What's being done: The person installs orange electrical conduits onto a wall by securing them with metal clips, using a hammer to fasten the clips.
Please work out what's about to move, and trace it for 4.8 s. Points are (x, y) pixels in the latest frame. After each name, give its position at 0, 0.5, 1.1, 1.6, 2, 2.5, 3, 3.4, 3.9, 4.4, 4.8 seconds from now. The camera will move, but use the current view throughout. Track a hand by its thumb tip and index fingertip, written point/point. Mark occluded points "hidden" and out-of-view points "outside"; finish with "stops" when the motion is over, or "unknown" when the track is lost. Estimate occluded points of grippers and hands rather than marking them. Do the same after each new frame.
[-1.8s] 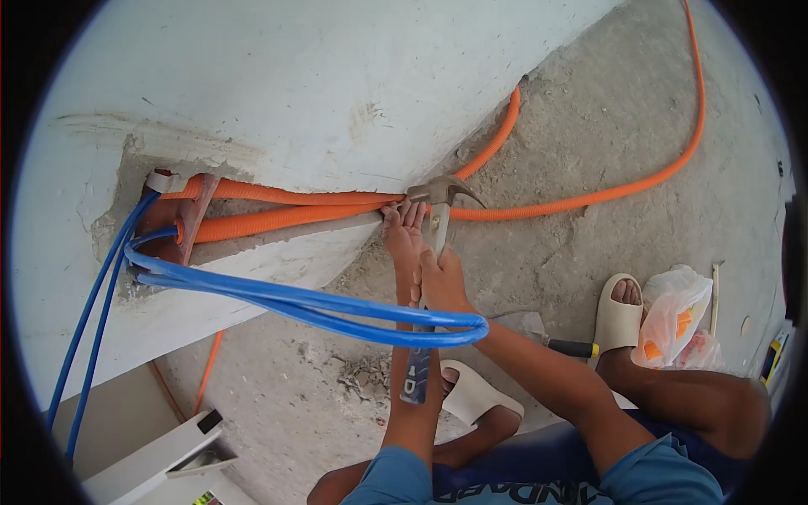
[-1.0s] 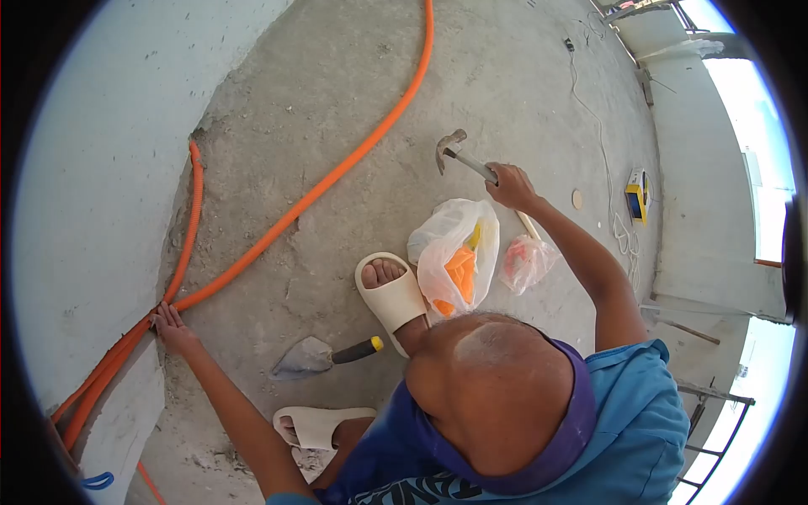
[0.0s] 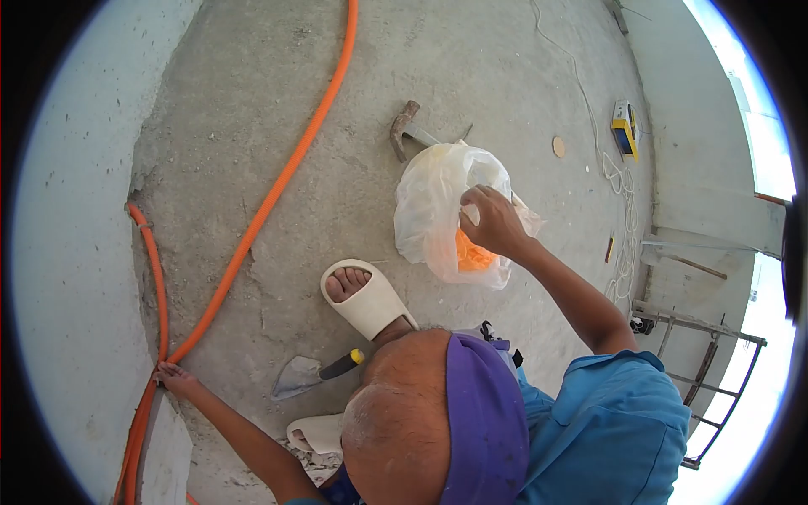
white plastic bag of supplies: (454, 215) (451, 216) (438, 232) (418, 226) stops
thin metal nail: hidden hidden hidden hidden hidden (151, 403) (184, 403) (180, 395) (177, 400) (159, 409) (155, 406)
left hand: (153, 374)/(158, 365) (152, 374)/(158, 364) (151, 370)/(156, 361) (158, 374)/(159, 369) (169, 384)/(171, 380) (147, 417)/(139, 395) (180, 406)/(178, 399) (179, 397)/(178, 393) (175, 400)/(173, 397) (158, 411)/(156, 406) (148, 406)/(148, 401)
right hand: (465, 217)/(465, 193) (423, 260)/(422, 249) (431, 250)/(434, 234) (461, 203)/(462, 193) (510, 148)/(510, 137) (150, 399)/(147, 394) (167, 375)/(159, 372) (201, 319)/(195, 312) (206, 327)/(201, 319) stops

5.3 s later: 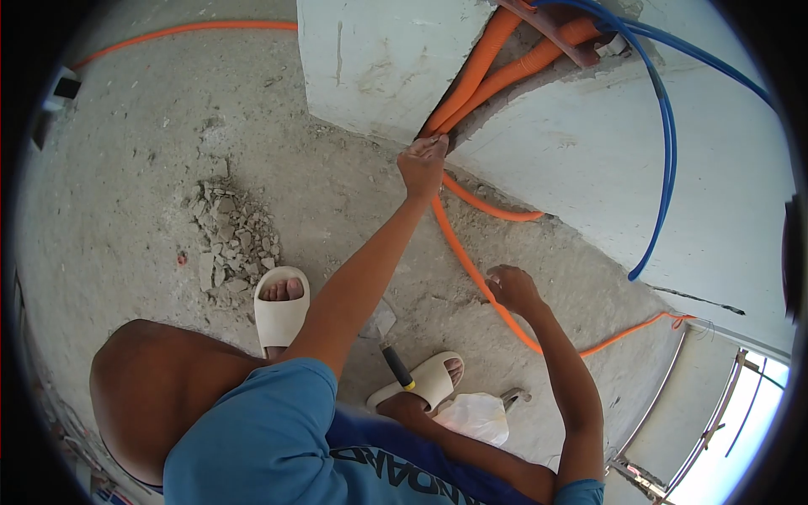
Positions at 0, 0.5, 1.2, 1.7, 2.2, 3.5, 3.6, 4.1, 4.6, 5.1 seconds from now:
claw hammer with blue grip: (510, 400) (510, 400) (511, 406) (571, 386) (500, 262) (447, 194) (459, 185) (434, 204) (478, 181) (447, 177)
right hand: (490, 283)/(491, 275) (544, 370)/(545, 368) (506, 407)/(510, 406) (568, 387)/(581, 379) (508, 279)/(457, 247) (452, 204)/(400, 189) (465, 198)/(414, 176) (448, 214)/(390, 204) (481, 202)/(433, 175) (457, 193)/(404, 174)

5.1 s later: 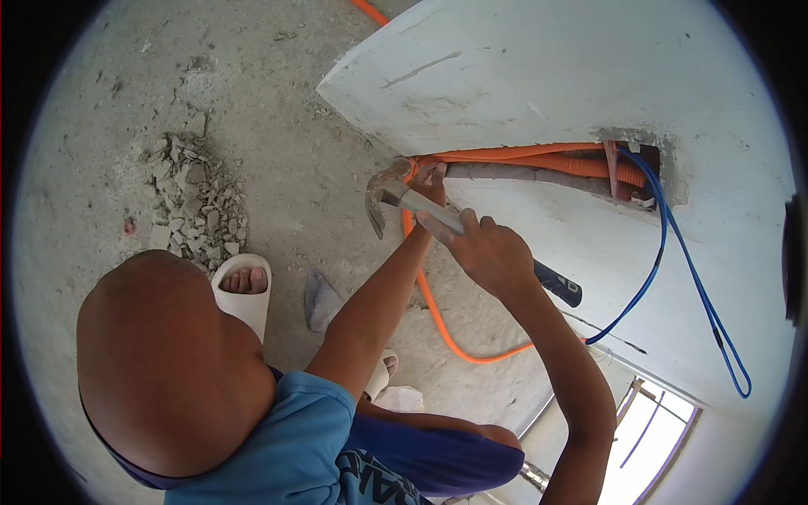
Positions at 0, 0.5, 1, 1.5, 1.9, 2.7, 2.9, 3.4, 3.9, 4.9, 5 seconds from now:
claw hammer with blue grip: (470, 230) (476, 232) (456, 243) (477, 228) (464, 238) (466, 341) (426, 353) (390, 348) stops
white plastic bag of supplies: (400, 400) (400, 400) (400, 400) (400, 400) (400, 400) (400, 400) (400, 400) (400, 400) (397, 418) (394, 409) (394, 409)
left hand: (445, 163)/(440, 163) (442, 162)/(439, 165) (443, 161)/(440, 165) (444, 164)/(442, 165) (443, 162)/(438, 163) (502, 220)/(488, 234) (592, 391)/(581, 394) (559, 472)/(550, 480) (468, 441)/(457, 441) (399, 391)/(398, 388) (397, 391)/(396, 389)
right hand: (464, 238)/(426, 209) (463, 236)/(428, 210) (448, 244)/(408, 225) (466, 235)/(436, 207) (452, 238)/(417, 213) (469, 354)/(475, 342) (427, 358)/(433, 348) (407, 361)/(412, 353) (414, 436)/(411, 435) (398, 423)/(395, 419) (396, 426)/(394, 413)

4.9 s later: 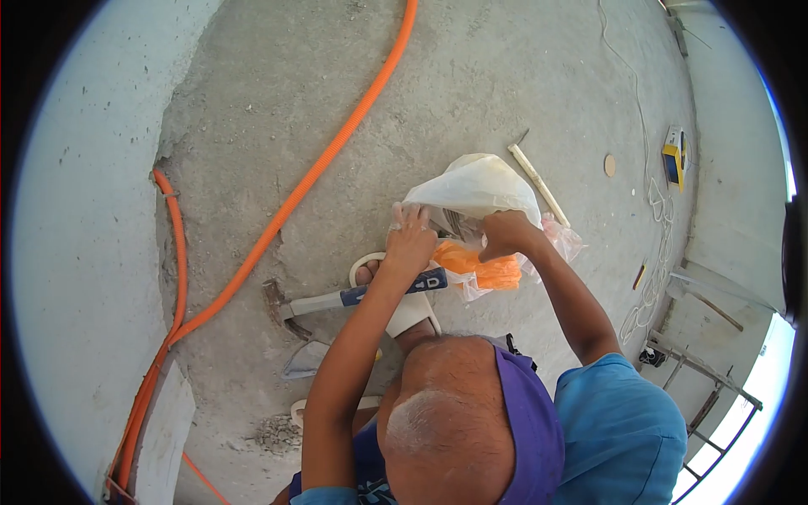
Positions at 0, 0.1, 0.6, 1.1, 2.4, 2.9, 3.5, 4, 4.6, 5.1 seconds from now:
white plastic bag of supplies: (473, 221) (473, 221) (455, 217) (429, 207) outside stops
left hand: (424, 244)/(422, 240) (424, 246)/(424, 241) (398, 244)/(401, 232) (170, 394)/(179, 383) (139, 418)/(133, 413) (140, 418)/(133, 412) (138, 418)/(133, 409) (142, 410)/(134, 402) (140, 406)/(133, 394) (140, 412)/(133, 407)
right hand: (484, 253)/(485, 238) (488, 257)/(474, 235) (448, 220)/(452, 197) (451, 193)/(454, 188) (144, 424)/(142, 427) (146, 429)/(145, 432) (146, 430)/(137, 423) (151, 426)/(145, 425) (141, 430)/(139, 430) (141, 429)/(139, 429)

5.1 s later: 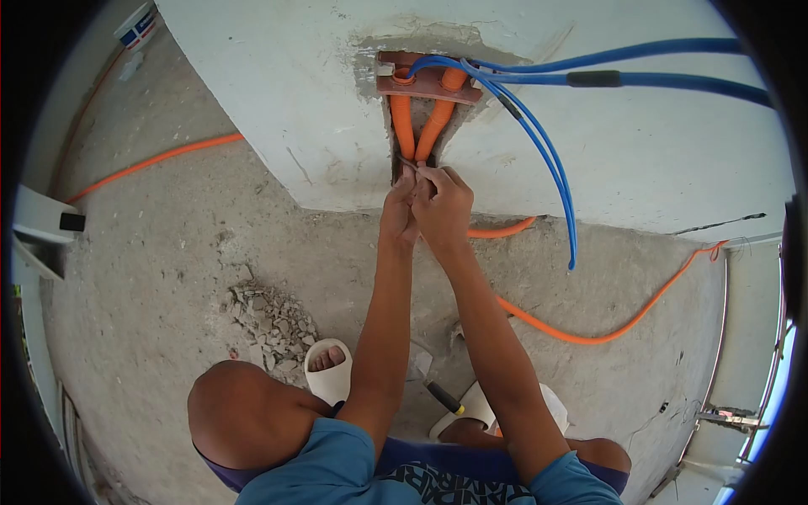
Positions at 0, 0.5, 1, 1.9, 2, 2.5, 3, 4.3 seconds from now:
claw hammer with blue grip: (456, 336) (488, 367) (481, 317) (439, 261) (434, 261) (439, 263) (430, 248) (439, 266)
right hand: (424, 176)/(422, 171) (478, 347)/(497, 341) (474, 319)/(480, 321) (435, 254)/(427, 254) (431, 252)/(423, 253) (439, 251)/(427, 257) (433, 248)/(421, 260) (446, 245)/(432, 257)

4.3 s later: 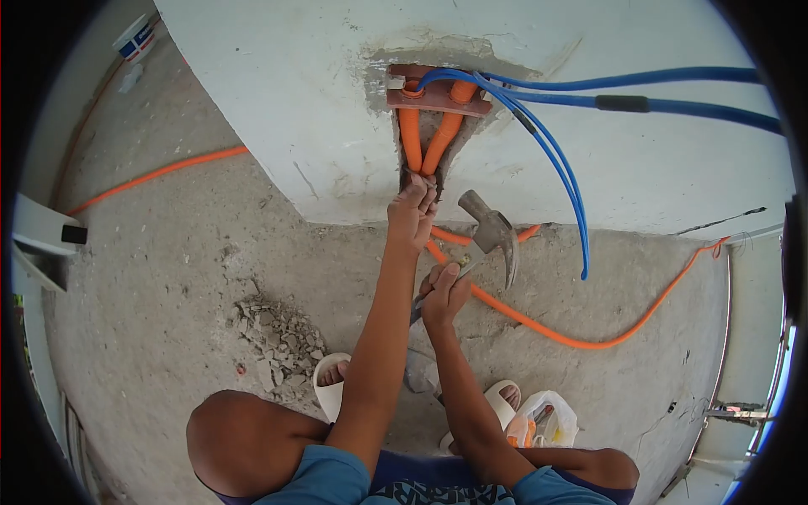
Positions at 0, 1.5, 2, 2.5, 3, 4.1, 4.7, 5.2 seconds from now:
claw hammer with blue grip: (448, 278) (526, 369) stops
white plastic bag of supplies: (543, 422) (560, 422) (538, 424) (533, 421) (529, 424) (513, 435) stops
small metal nail: hidden (530, 294) (519, 274) (508, 266) (501, 257) (480, 234) (506, 239) (426, 169)
left hand: (416, 173)/(421, 176) (538, 301)/(534, 296) (529, 289)/(526, 284) (530, 285)/(523, 280) (523, 274)/(520, 268) (496, 241)/(494, 236) (505, 254)/(505, 231) (427, 173)/(420, 166)
right hand: (455, 257)/(441, 269) (549, 413)/(550, 412) (536, 418)/(541, 418) (534, 413)/(536, 413) (532, 413)/(534, 413) (544, 423)/(544, 422) (508, 237)/(504, 225) (500, 266)/(497, 258)

